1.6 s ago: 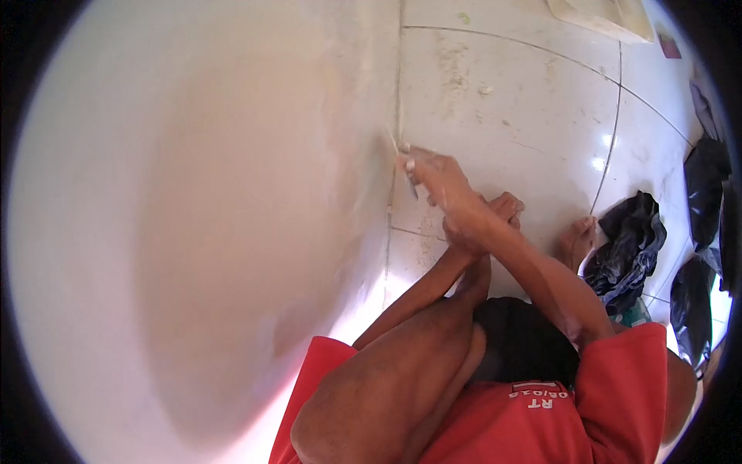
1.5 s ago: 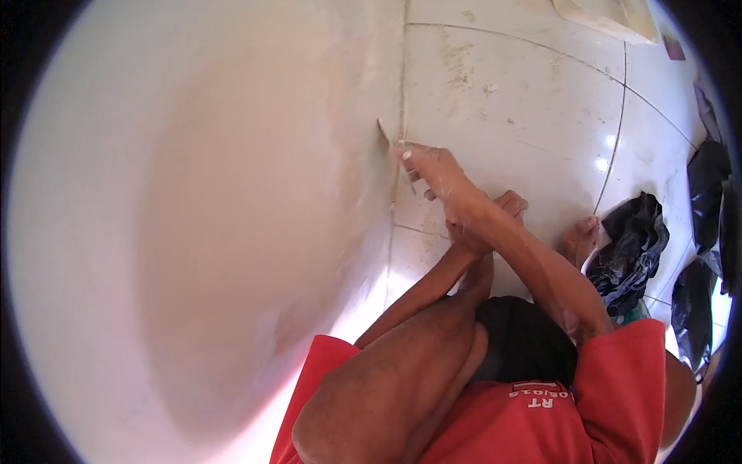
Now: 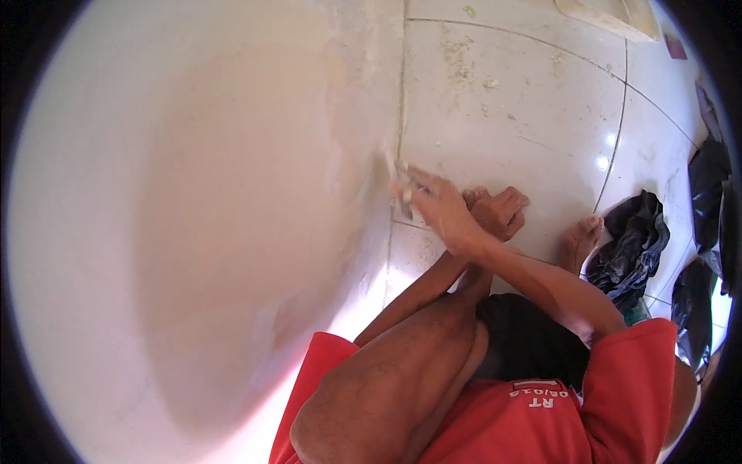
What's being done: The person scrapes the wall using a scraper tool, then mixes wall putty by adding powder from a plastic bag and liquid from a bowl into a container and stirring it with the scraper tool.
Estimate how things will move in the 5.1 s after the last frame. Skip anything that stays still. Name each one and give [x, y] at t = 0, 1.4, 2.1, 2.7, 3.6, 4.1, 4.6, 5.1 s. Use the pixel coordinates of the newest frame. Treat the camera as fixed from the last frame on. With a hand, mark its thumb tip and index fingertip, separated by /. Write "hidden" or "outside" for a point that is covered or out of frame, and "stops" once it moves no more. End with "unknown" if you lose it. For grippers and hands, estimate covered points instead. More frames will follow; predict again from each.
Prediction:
flat metal scraper with green patch: [397, 183] [385, 191] [383, 188] [373, 173] [396, 206] [394, 224] [391, 252] [410, 245]
right hand: [394, 192]/[398, 177] [389, 197]/[384, 181] [378, 181]/[381, 199] [377, 184]/[378, 190] [392, 230]/[397, 194] [390, 249]/[394, 215] [383, 271]/[386, 237] [419, 265]/[407, 245]

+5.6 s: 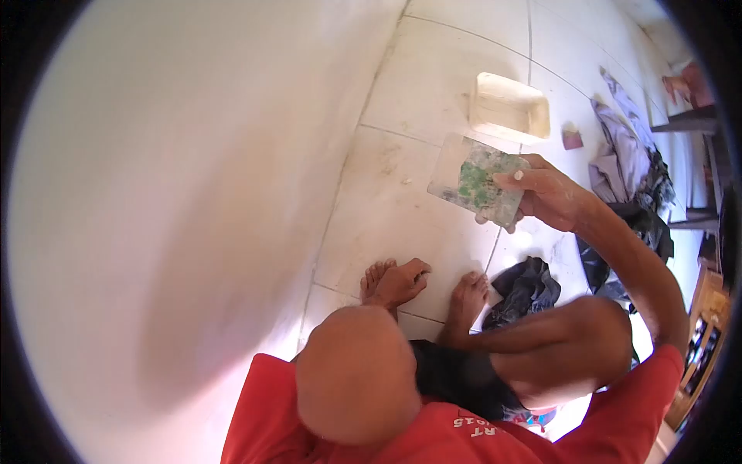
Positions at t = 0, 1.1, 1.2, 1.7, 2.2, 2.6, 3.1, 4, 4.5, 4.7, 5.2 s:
flat metal scraper with green patch: [477, 181] [541, 176] [563, 176] [525, 180] [519, 185] [507, 187] [505, 193] [502, 198] [505, 196] [514, 161] [472, 167]
cream rectangular plastic container: [510, 109] [516, 108] [511, 112] [462, 156] [471, 172] [473, 173] [476, 170] [486, 160] [486, 155] [490, 153] [483, 154]
left hand: [425, 274]/[427, 263] [482, 114]/[472, 119] [474, 120]/[466, 122] [417, 179]/[413, 176] [429, 191]/[412, 161] [429, 182]/[425, 168] [425, 165]/[422, 164] [470, 174]/[435, 136] [468, 149]/[442, 119] [462, 141]/[447, 118] [452, 145]/[436, 118]
right hand: [500, 174]/[478, 179] [550, 189]/[542, 178] [567, 189]/[563, 177] [530, 191]/[524, 184] [522, 192]/[517, 189] [511, 193]/[507, 187] [510, 201]/[505, 193] [507, 198]/[501, 192] [507, 197]/[500, 195] [517, 172]/[518, 156] [478, 179]/[477, 160]

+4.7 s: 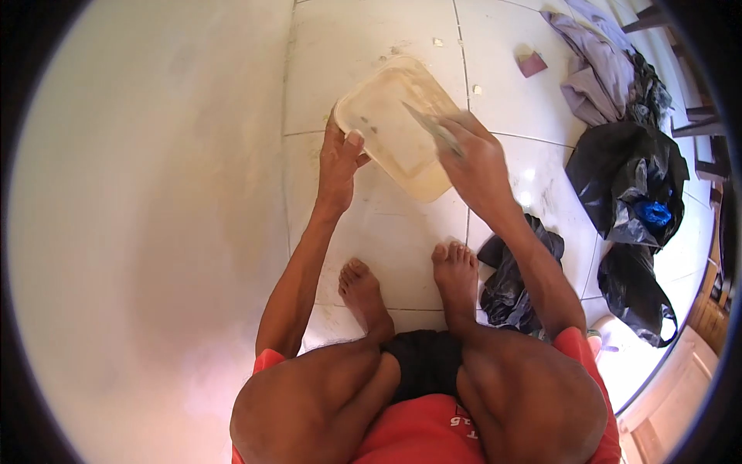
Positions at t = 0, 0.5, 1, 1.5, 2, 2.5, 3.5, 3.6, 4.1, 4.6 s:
flat metal scraper with green patch: [432, 128] [389, 152] [387, 126] [373, 132] [376, 145] [373, 143] [391, 162] [399, 166] [401, 179] [397, 151]
cream rectangular plastic container: [402, 128] [392, 133] [404, 137] [402, 140] [399, 146] [403, 149] [394, 148] [387, 151] [388, 153] [387, 146]
left hand: [358, 131]/[347, 104] [346, 142]/[333, 112] [354, 153]/[336, 114] [355, 156]/[336, 118] [351, 165]/[334, 124] [356, 168]/[334, 125] [361, 165]/[331, 128] [357, 167]/[328, 132] [364, 168]/[332, 130] [366, 162]/[333, 124]
right hand: [441, 141]/[437, 118] [402, 163]/[392, 142] [399, 128]/[410, 110] [386, 133]/[393, 120] [384, 150]/[389, 137] [379, 151]/[381, 142] [398, 163]/[401, 146] [405, 163]/[405, 147] [412, 178]/[408, 166] [415, 161]/[410, 147]

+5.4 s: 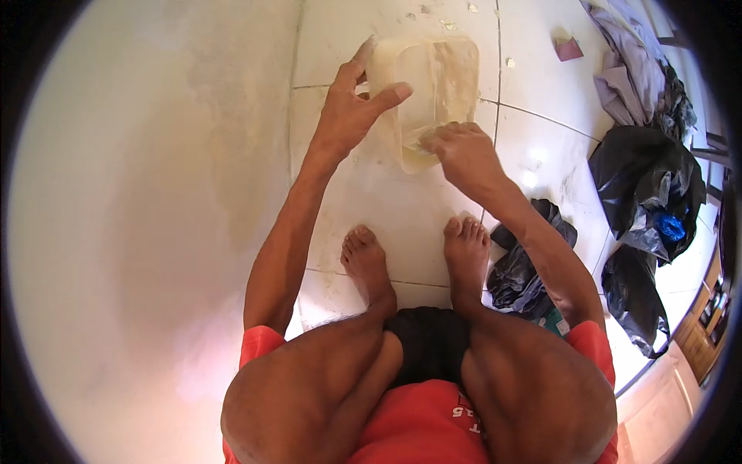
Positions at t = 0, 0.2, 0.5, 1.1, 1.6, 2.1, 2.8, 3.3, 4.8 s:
flat metal scraper with green patch: [422, 143] [457, 105] [463, 95] [415, 123] [392, 144] [378, 165] [399, 172] [418, 140] [505, 134]
cream rectangular plastic container: [424, 102] [422, 108] [405, 121] [397, 121] [401, 124] [406, 128] [412, 130] [412, 132] [408, 120]
left hand: [407, 89]/[372, 47] [419, 83]/[382, 43] [437, 80]/[393, 45] [426, 104]/[410, 60] [429, 112]/[417, 63] [432, 117]/[418, 68] [437, 125]/[425, 77] [443, 123]/[428, 73] [379, 77]/[382, 67]
right hand: [440, 149]/[428, 140] [473, 115]/[465, 96] [471, 97]/[479, 81] [427, 128]/[414, 121] [402, 146]/[388, 144] [389, 166]/[383, 161] [414, 181]/[408, 173] [428, 146]/[426, 137] [522, 134]/[504, 113]

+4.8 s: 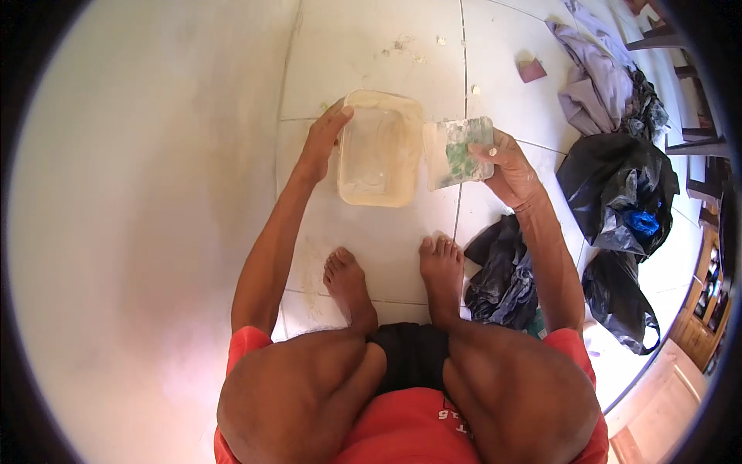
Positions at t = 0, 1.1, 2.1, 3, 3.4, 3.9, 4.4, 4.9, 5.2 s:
flat metal scraper with green patch: [459, 152] [445, 94] [223, 66] [197, 31] [192, 36] [192, 43] [258, 71] [238, 80] [236, 78]
cream rectangular plastic container: [381, 148] [465, 74] stops
left hand: [352, 110]/[357, 101] [382, 242]/[380, 232] [383, 272]/[382, 263] stops
right hand: [473, 150]/[459, 134] [498, 78]/[435, 73] [215, 73]/[235, 49] [185, 53]/[213, 12] [180, 53]/[208, 20] [178, 70]/[206, 26] [251, 82]/[267, 58] [234, 106]/[242, 77] [230, 102]/[237, 78]

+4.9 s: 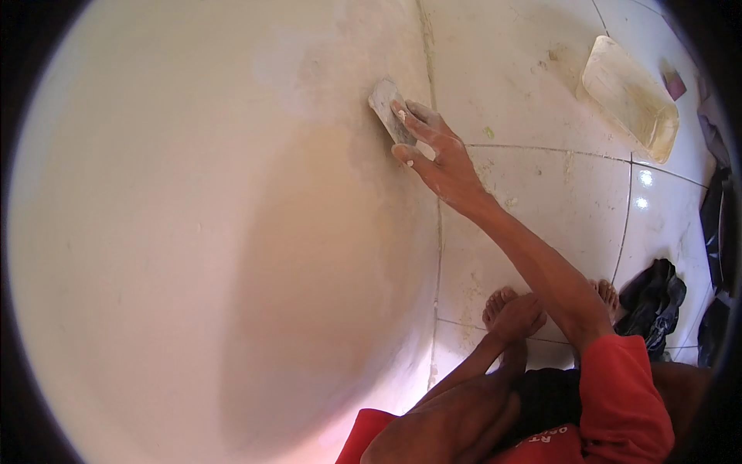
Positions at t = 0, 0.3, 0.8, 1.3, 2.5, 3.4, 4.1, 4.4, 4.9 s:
flat metal scraper with green patch: [393, 114] [388, 110] [420, 151] [408, 123] [384, 126] [401, 134] [424, 132] [398, 150] [403, 158]
right hand: [396, 149]/[396, 108] [388, 142]/[388, 107] [421, 172]/[426, 144] [401, 144]/[412, 119] [372, 130]/[381, 141] [391, 125]/[398, 140] [420, 120]/[422, 132] [391, 155]/[400, 145] [397, 196]/[406, 144]

